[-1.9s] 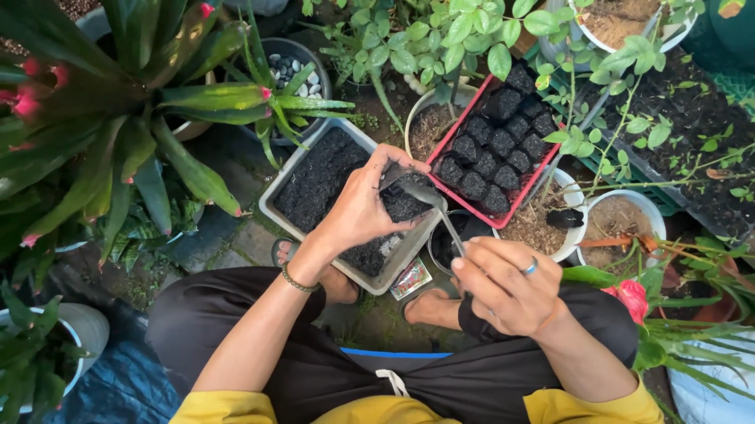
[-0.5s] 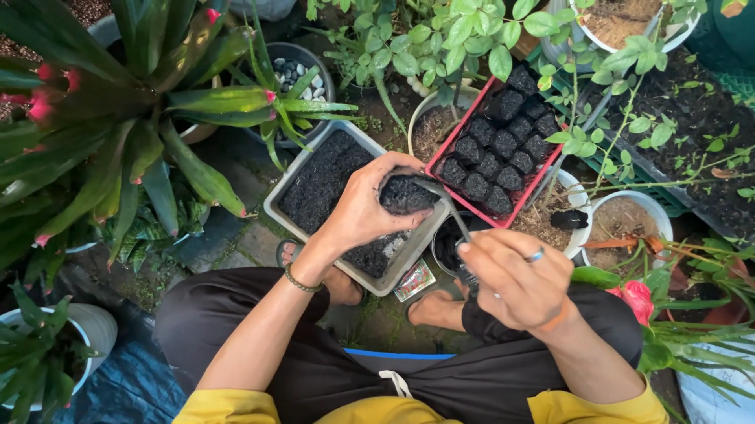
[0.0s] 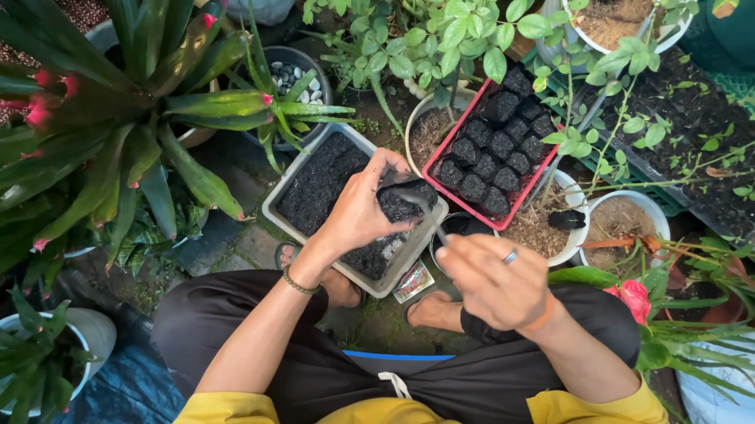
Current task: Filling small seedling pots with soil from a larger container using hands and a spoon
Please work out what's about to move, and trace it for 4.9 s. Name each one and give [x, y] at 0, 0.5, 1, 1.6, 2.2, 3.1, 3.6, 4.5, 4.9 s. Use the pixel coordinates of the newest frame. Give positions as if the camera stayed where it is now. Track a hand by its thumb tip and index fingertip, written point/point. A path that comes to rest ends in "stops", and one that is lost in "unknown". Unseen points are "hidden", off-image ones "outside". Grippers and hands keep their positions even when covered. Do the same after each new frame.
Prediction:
small black seedling bag of soil: [405, 200] [403, 195] [401, 196] [398, 192] [399, 195] [403, 202] [380, 186] [349, 191] [336, 175]
metal spoon: [435, 226] [444, 221] [438, 223] [430, 243] [443, 222] [449, 221] [514, 192] hidden hidden
left hand: [419, 223]/[405, 170] [417, 219]/[415, 162] [414, 218]/[412, 164] [416, 218]/[408, 161] [416, 219]/[410, 161] [411, 224]/[415, 165] [404, 205]/[394, 150] [370, 205]/[352, 156] [362, 194]/[339, 139]
right hand: [457, 270]/[440, 257] [474, 262]/[459, 254] [460, 272]/[443, 258] [466, 298]/[441, 281] [471, 268]/[449, 254] [471, 260]/[458, 252] [581, 211]/[566, 207] [384, 218]/[388, 226] [395, 218]/[389, 223]

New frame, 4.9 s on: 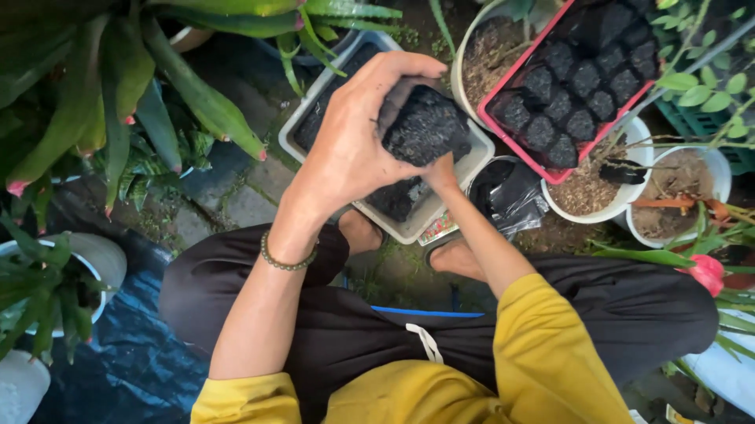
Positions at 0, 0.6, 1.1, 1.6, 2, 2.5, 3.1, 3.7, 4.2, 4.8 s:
small black seedling bag of soil: [422, 125] [425, 115] [465, 124] [503, 165] [506, 168] [504, 163] [500, 162] [498, 164] [500, 163] [504, 160]
metal spoon: hidden [504, 136] [617, 165] [632, 185] [595, 195] [562, 213] [572, 209] [578, 211] [551, 212] [564, 212]
left hand: [452, 152]/[439, 72] [452, 144]/[433, 74] [477, 169]/[488, 86] [504, 197]/[525, 131] [509, 200]/[530, 132] [511, 196]/[530, 133] [508, 197]/[524, 129] [506, 199]/[524, 131] [505, 197]/[526, 127] [515, 195]/[530, 117]
right hand: [435, 157]/[428, 163] [540, 122]/[516, 125] [692, 161]/[652, 157] [700, 187]/[654, 184] [620, 230]/[598, 221] [592, 281]/[573, 255] [602, 282]/[586, 256] [604, 296]/[592, 263] [574, 269]/[564, 257] [593, 266]/[574, 254]

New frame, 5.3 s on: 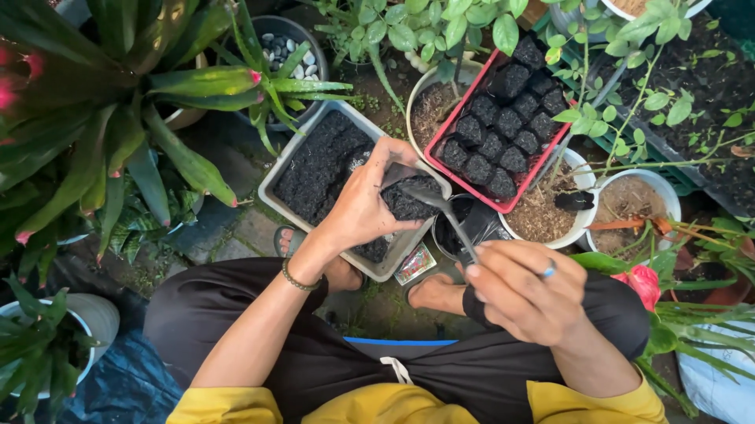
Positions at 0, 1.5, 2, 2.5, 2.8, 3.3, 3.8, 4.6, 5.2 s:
small black seedling bag of soil: [410, 196] [407, 182] [406, 183] [403, 186] [405, 187] [406, 185] [405, 180] [362, 162] [376, 172]
metal spoon: [457, 227] [455, 228] [446, 220] [447, 213] [439, 221] [432, 224] [463, 217] [427, 176] [443, 163]
left hand: [428, 225]/[417, 157] [422, 208]/[420, 151] [426, 204]/[407, 151] [418, 206]/[414, 151] [419, 206]/[413, 151] [415, 213]/[409, 156] [417, 204]/[419, 140] [394, 179]/[372, 129] [395, 195]/[372, 139]
right hand: [482, 277]/[467, 268] [481, 268]/[467, 260] [471, 263]/[453, 254] [472, 252]/[451, 247] [467, 266]/[448, 259] [460, 264]/[440, 259] [491, 267]/[472, 256] [450, 178]/[442, 174] [390, 203]/[378, 194]

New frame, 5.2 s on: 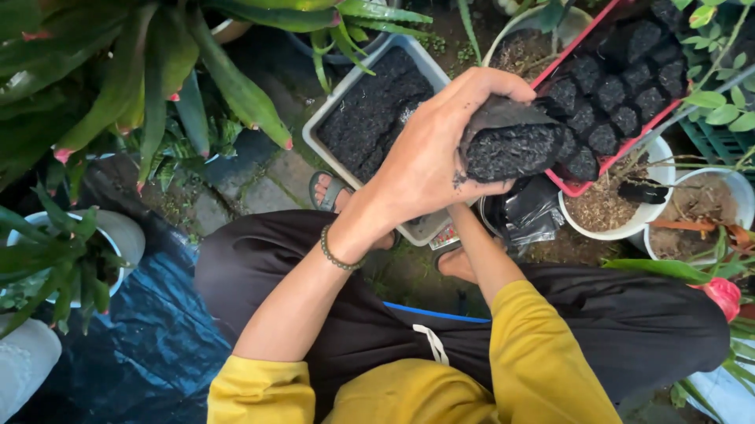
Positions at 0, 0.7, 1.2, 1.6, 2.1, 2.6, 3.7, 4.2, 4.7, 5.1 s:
small black seedling bag of soil: [512, 145] [475, 114] [519, 150] [532, 165] [523, 159] [508, 138] [502, 143] [509, 171] [537, 191] [500, 188]
metal spoon: [548, 135] [575, 121] [685, 154] [642, 187] [600, 204] [687, 172] hidden hidden hidden hidden
left hand: [523, 175]/[526, 103] [499, 144]/[507, 66] [526, 184]/[541, 118] [544, 195]/[562, 134] [535, 188]/[555, 122] [520, 174]/[541, 100] [519, 170]/[541, 98] [547, 215]/[569, 148] [579, 226]/[602, 171] [552, 122]/[546, 118]
right hand: [449, 166]/[438, 155] [623, 100]/[604, 99] outside/[744, 141] [666, 236]/[653, 226] [625, 261]/[612, 256] [753, 203]/[727, 199] [439, 244]/[421, 226] [515, 197]/[534, 135] [514, 204]/[552, 144] [486, 212]/[513, 156]

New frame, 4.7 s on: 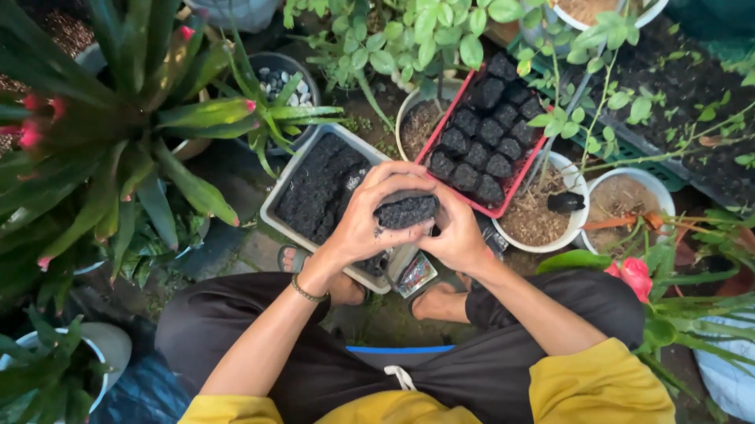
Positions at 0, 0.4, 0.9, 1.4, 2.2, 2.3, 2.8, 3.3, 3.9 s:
small black seedling bag of soil: [407, 212] [395, 218] [409, 220] [421, 211] [394, 224] [397, 226] [394, 229] [394, 229] [402, 223]
left hand: [433, 229]/[435, 185] [386, 159]/[394, 158] [377, 203]/[373, 203] [388, 196]/[378, 184] [386, 173]/[406, 195] [392, 172]/[408, 195] [378, 175]/[407, 192] [382, 175]/[408, 190] [370, 176]/[405, 181]
right hand: [404, 228]/[415, 176] [390, 241]/[396, 191] [399, 243]/[408, 194] [404, 234]/[417, 184] [372, 250]/[389, 191] [377, 244]/[389, 195] [370, 246]/[383, 201] [371, 248]/[384, 199] [376, 230]/[399, 197]

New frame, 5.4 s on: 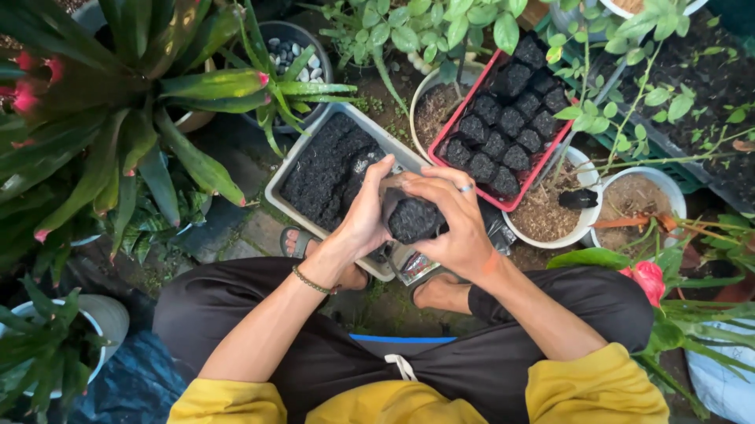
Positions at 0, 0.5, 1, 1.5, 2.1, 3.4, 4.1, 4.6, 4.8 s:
small black seedling bag of soil: [413, 219] [413, 220] [417, 222] [422, 222] [419, 208] [504, 113] stops
left hand: [389, 155]/[426, 184] [393, 158]/[428, 184] [393, 159]/[431, 184] [411, 159]/[437, 178] [397, 158]/[423, 170] [364, 170]/[356, 151] [356, 189]/[347, 165] [358, 138]/[360, 149] [324, 149]/[339, 156]
right hand: [393, 231]/[405, 188] [394, 235]/[403, 189] [400, 234]/[407, 189] [389, 234]/[407, 188] [399, 228]/[417, 183] [481, 124]/[516, 102] [484, 125]/[522, 102] [437, 131]/[450, 104] [355, 198]/[355, 174]

